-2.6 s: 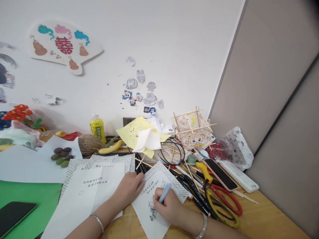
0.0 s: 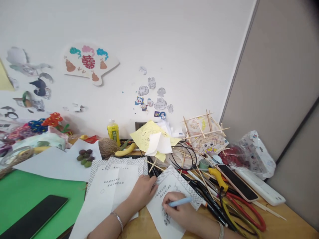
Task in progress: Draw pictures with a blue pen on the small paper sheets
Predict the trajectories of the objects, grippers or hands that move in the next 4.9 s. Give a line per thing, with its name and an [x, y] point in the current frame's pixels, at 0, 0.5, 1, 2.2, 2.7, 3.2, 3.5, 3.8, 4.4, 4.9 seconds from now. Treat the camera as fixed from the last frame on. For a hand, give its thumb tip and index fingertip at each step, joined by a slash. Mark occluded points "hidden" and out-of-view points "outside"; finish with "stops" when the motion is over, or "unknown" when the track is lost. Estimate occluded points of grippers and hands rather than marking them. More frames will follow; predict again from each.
light blue pen: [179, 202] [180, 196] [175, 186] [173, 202] stops
right hand: [166, 205]/[164, 208] [163, 203]/[164, 207] [158, 201]/[162, 201] [160, 206]/[168, 207] stops

